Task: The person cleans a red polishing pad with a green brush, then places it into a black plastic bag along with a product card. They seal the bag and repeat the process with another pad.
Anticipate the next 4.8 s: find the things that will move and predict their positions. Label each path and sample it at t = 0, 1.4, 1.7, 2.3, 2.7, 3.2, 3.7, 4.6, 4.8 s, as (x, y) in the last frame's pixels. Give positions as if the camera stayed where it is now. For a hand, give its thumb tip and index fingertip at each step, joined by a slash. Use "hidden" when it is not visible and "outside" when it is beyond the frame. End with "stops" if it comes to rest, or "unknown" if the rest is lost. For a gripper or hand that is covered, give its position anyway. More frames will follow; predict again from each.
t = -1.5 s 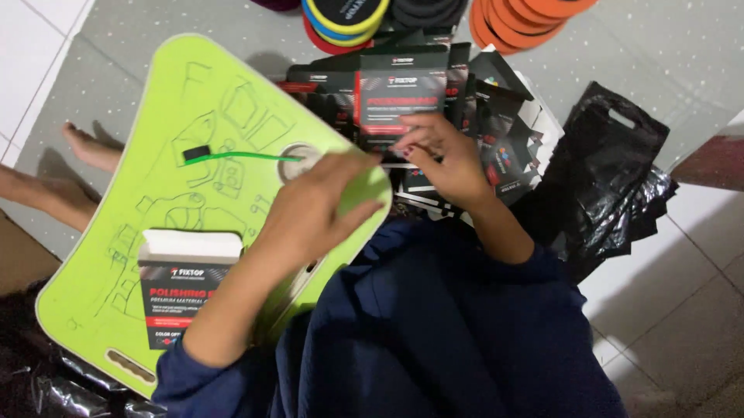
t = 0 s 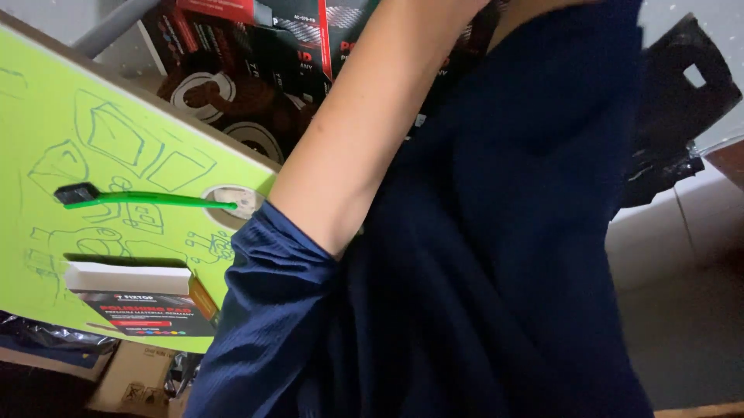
red polishing pad with black backing: hidden hidden hidden outside (9, 222) outside outside outside outside
green toothbrush: (145, 199) (130, 190) (97, 226) (53, 250) (101, 228) outside (70, 230) (23, 187) (54, 218)
right hand: (533, 84)/(542, 76) (130, 236)/(112, 213) (74, 272)/(71, 273) (13, 299)/(15, 292) (50, 244)/(30, 236) outside (25, 253)/(7, 250) outside (12, 242)/outside

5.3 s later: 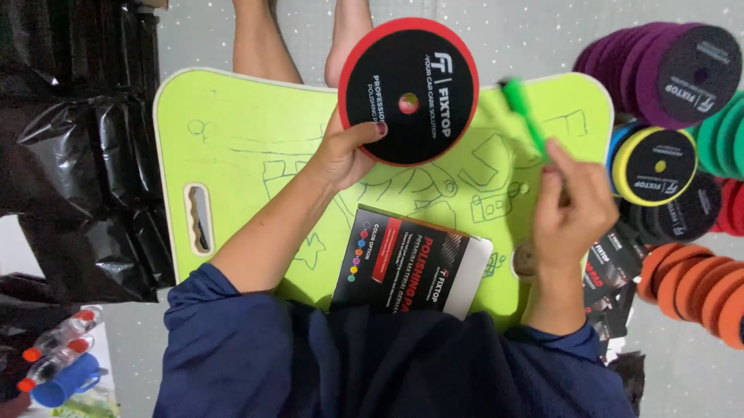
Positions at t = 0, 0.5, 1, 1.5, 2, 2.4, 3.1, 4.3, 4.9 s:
red polishing pad with black backing: (408, 95) (410, 101) (429, 127) (427, 145) (439, 154) (441, 152) (442, 155) (440, 156) (441, 144)
green toothbrush: (534, 128) (480, 143) (432, 193) (498, 147) (478, 142) (478, 177) (482, 145) (490, 125) (574, 120)
left hand: (384, 137)/(386, 83) (365, 104)/(389, 88) (362, 106)/(401, 100) (369, 108)/(409, 118) (421, 143)/(418, 94) (411, 194)/(430, 118) (415, 196)/(429, 99) (403, 156)/(412, 77) (412, 165)/(414, 130)
right hand: (538, 171)/(534, 151) (507, 172)/(498, 161) (486, 190)/(480, 186) (520, 177)/(510, 163) (479, 171)/(505, 124) (503, 189)/(498, 180) (523, 168)/(518, 147) (504, 160)/(502, 142) (576, 158)/(578, 143)

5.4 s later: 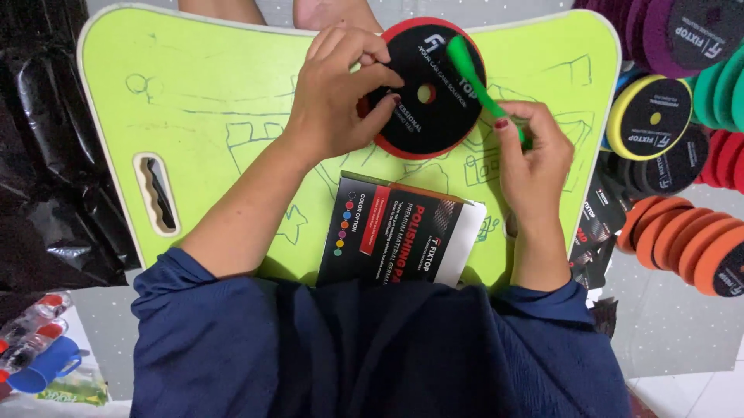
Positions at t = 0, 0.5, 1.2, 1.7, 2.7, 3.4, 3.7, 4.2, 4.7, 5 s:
red polishing pad with black backing: (424, 89) (434, 83) (440, 116) (441, 109) (439, 83) (431, 109) (431, 117) (433, 128) (438, 127) (443, 112)
green toothbrush: (486, 98) (498, 98) (520, 95) (575, 68) (501, 139) (579, 83) (565, 83) (577, 68) (495, 100) (501, 120)
left hand: (391, 96)/(391, 86) (395, 93)/(399, 71) (390, 114)/(404, 57) (388, 123)/(419, 78) (408, 105)/(413, 79) (386, 125)/(410, 67) (387, 126)/(411, 67) (386, 125)/(410, 74) (394, 163)/(420, 76) (391, 100)/(394, 41)
right hand: (500, 125)/(497, 113) (525, 126)/(525, 103) (541, 126)/(538, 105) (567, 111)/(572, 85) (538, 154)/(532, 131) (578, 129)/(581, 107) (573, 127)/(577, 101) (577, 109)/(582, 86) (510, 121)/(507, 122) (517, 142)/(511, 139)

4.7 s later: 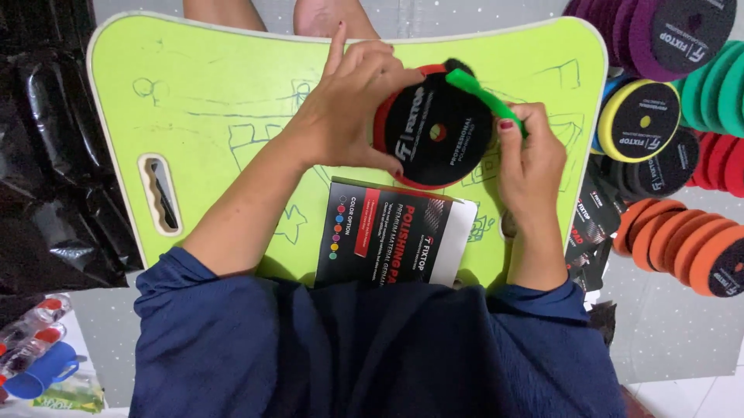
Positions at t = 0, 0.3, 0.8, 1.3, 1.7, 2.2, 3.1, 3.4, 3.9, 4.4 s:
red polishing pad with black backing: (436, 128) (440, 112) (442, 118) (440, 129) (442, 123) (441, 130) (433, 131) (431, 129) (442, 130) (444, 137)
green toothbrush: (491, 101) (497, 121) (508, 148) (502, 120) (517, 80) (514, 86) (531, 37) (511, 37) (516, 112) (470, 131)
left hand: (392, 164)/(418, 78) (389, 101)/(393, 43) (403, 150)/(417, 68) (401, 152)/(414, 54) (406, 150)/(415, 49) (394, 125)/(409, 46) (371, 88)/(393, 51) (391, 102)/(402, 68) (411, 142)/(421, 63) (413, 148)/(421, 67)
right hand: (505, 121)/(503, 123) (513, 142)/(507, 140) (547, 147)/(548, 127) (533, 136)/(532, 121) (526, 127)/(526, 113) (530, 123)/(533, 102) (547, 80)/(539, 54) (536, 83)/(530, 57) (533, 132)/(533, 111) (519, 141)/(514, 122)

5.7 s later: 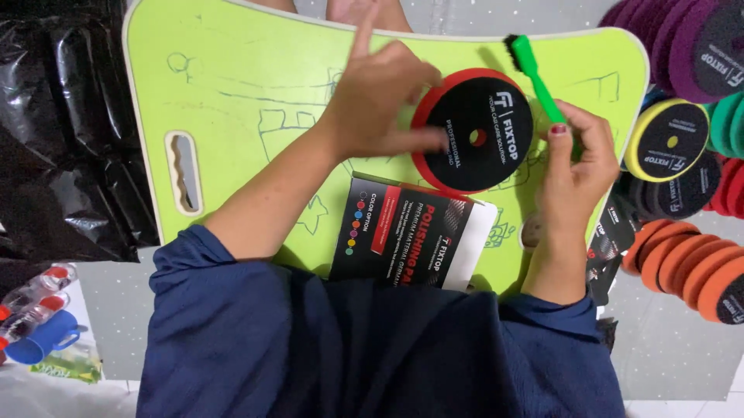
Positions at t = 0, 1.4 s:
green toothbrush: (542, 92) (536, 108)
left hand: (445, 133)/(438, 81) (420, 138)/(440, 44)
right hand: (557, 128)/(559, 106) (555, 143)/(541, 156)

